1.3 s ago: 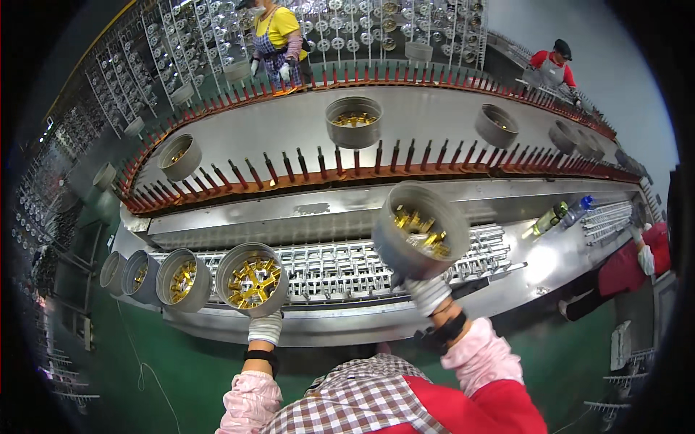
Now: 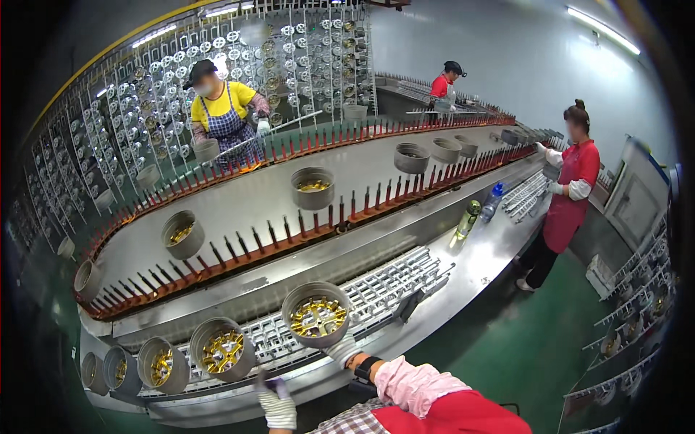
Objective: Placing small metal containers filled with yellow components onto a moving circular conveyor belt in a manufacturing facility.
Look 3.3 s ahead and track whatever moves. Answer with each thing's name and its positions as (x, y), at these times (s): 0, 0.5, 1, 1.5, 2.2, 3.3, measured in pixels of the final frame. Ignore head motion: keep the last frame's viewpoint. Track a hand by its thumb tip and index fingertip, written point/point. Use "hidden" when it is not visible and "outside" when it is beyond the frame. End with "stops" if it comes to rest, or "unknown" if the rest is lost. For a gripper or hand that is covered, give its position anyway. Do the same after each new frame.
grey round container with gold wheel part: (317, 315) (298, 341) (306, 357) (321, 343) (339, 310) (349, 304)
grey round container with gold wheel part: (446, 150) (446, 150) (426, 161) (441, 136) (444, 240) (484, 195)
rod with a row of grey containers: (163, 366) (171, 368) (188, 370) (205, 350) (209, 348) (237, 338)
left hand: (277, 381)/(263, 372) (293, 355)/(279, 346) (313, 373)/(301, 368) (331, 367)/(319, 363) (331, 341)/(325, 332) (344, 331)/(343, 325)
right hand: (321, 342)/(316, 335) (402, 244)/(396, 239) (416, 187)/(417, 186) (427, 161)/(423, 160) (426, 282)/(424, 279) (448, 241)/(442, 235)

